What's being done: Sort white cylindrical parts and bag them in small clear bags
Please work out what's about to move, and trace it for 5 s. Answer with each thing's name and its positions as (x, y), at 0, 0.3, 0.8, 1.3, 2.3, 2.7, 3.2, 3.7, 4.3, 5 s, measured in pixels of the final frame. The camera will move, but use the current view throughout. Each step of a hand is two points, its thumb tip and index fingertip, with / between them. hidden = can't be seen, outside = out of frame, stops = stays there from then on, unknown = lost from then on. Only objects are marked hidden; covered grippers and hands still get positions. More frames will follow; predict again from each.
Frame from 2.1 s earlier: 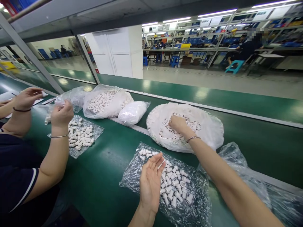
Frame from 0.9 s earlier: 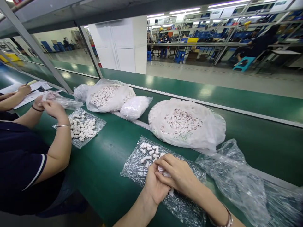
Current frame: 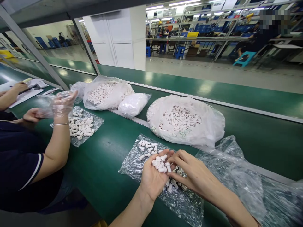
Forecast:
handful of white cylindrical parts: (161, 164) (153, 159) (158, 162) (162, 163) (158, 159) (162, 163) (163, 164) hidden hidden hidden
left hand: (158, 153)/(166, 149) (150, 150)/(157, 145) (155, 152)/(164, 147) (160, 154)/(170, 150) (151, 150)/(160, 144) (157, 152)/(167, 148) (159, 153)/(170, 149) (145, 150)/(154, 143) (145, 149)/(154, 144) (148, 151)/(156, 147)
right hand: (170, 171)/(170, 166) (172, 175)/(172, 166) (168, 173)/(170, 172) (170, 163)/(169, 160) (168, 174)/(172, 169) (169, 168)/(171, 167) (164, 168)/(165, 162) (171, 163)/(172, 159) (177, 122)/(177, 121) (186, 165)/(186, 169)

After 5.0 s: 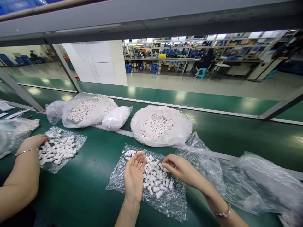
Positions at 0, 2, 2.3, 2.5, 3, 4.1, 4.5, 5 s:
small clear plastic bag: (201, 161) hidden outside (79, 220) (98, 216) (115, 197) stops
small bunch of white cylindrical parts: hidden hidden hidden hidden hidden (174, 170) (171, 184) (189, 171)

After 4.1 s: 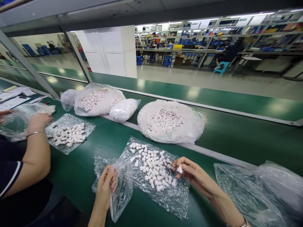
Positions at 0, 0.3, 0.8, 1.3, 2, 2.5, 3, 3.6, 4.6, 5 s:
small clear plastic bag: (117, 184) (118, 184) (118, 184) (117, 184) (117, 183) (104, 205) (116, 193) (125, 189) stops
small bunch of white cylindrical parts: (180, 169) (175, 182) (196, 173) (182, 164) (172, 178) hidden hidden (119, 187) stops
small bunch of white cylindrical parts: hidden hidden hidden hidden hidden hidden hidden (173, 157) (176, 173) (189, 174)
left hand: (116, 168)/(115, 171) (117, 169)/(115, 172) (116, 169)/(115, 173) (116, 169)/(115, 174) (116, 169)/(115, 173) (119, 191)/(116, 177) (107, 181)/(108, 174) (113, 173)/(113, 171) (115, 175)/(115, 173) (113, 176)/(113, 174)
right hand: (182, 162)/(177, 167) (175, 186)/(180, 181) (192, 165)/(185, 169) (182, 164)/(180, 167) (173, 183)/(171, 177) (108, 203)/(112, 204) unknown

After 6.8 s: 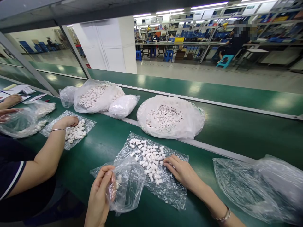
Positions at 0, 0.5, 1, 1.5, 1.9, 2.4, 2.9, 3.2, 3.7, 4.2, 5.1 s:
small clear plastic bag: (125, 183) (123, 185) (118, 205) (117, 195) (120, 193) (119, 192) (120, 192) (121, 192) (120, 192) (121, 192) (119, 195)
small bunch of white cylindrical parts: (165, 163) (173, 159) hidden hidden hidden hidden hidden hidden hidden hidden hidden
small bunch of white cylindrical parts: hidden hidden hidden hidden (168, 155) (162, 159) (163, 148) (181, 147) (166, 153) (167, 169) (161, 184)
left hand: (113, 172)/(113, 170) (110, 171)/(111, 169) (116, 193)/(117, 179) (107, 179)/(107, 171) (112, 174)/(112, 169) (110, 174)/(111, 170) (111, 175)/(112, 170) (111, 175)/(112, 170) (111, 175)/(112, 170) (112, 174)/(113, 171) (110, 178)/(111, 172)

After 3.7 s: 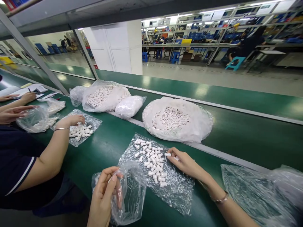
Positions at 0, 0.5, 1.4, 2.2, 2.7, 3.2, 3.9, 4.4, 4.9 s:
small clear plastic bag: (126, 191) (127, 192) (125, 194) (117, 217) (123, 201) (123, 199) (123, 199) stops
small bunch of white cylindrical parts: (171, 156) (173, 173) (165, 187) hidden hidden hidden hidden hidden hidden
small bunch of white cylindrical parts: hidden hidden hidden hidden (162, 179) (171, 173) (170, 175) (173, 181) (150, 174)
left hand: (118, 174)/(118, 169) (119, 173)/(119, 170) (117, 177)/(117, 171) (112, 195)/(111, 181) (110, 183)/(111, 174) (111, 179)/(111, 172) (111, 180)/(111, 175) stops
right hand: (170, 155)/(168, 155) (166, 172)/(166, 174) (166, 189)/(161, 185) (101, 214)/(101, 198) (165, 181)/(166, 178) (171, 173)/(164, 170) (162, 173)/(161, 176) (166, 170)/(163, 181) (150, 176)/(149, 173)

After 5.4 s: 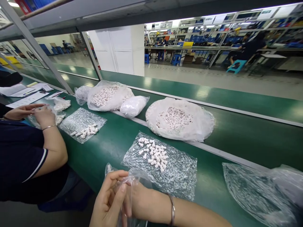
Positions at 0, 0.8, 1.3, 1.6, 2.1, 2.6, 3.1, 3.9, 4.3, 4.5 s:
small clear plastic bag: (131, 192) (135, 181) (138, 189) (135, 186) (135, 187) (135, 187) (135, 187) (137, 195) (138, 184) (140, 185)
small bunch of white cylindrical parts: hidden (165, 164) (162, 169) (179, 169) (173, 163) (168, 157) (183, 155) (145, 195) hidden hidden
left hand: (127, 183)/(124, 174) (141, 191)/(139, 178) (126, 175)/(125, 181) (120, 172)/(119, 176) (119, 172)/(119, 177) (119, 172)/(118, 178) (119, 172)/(118, 178) (138, 173)/(139, 176) (121, 173)/(120, 177) (123, 172)/(122, 178)

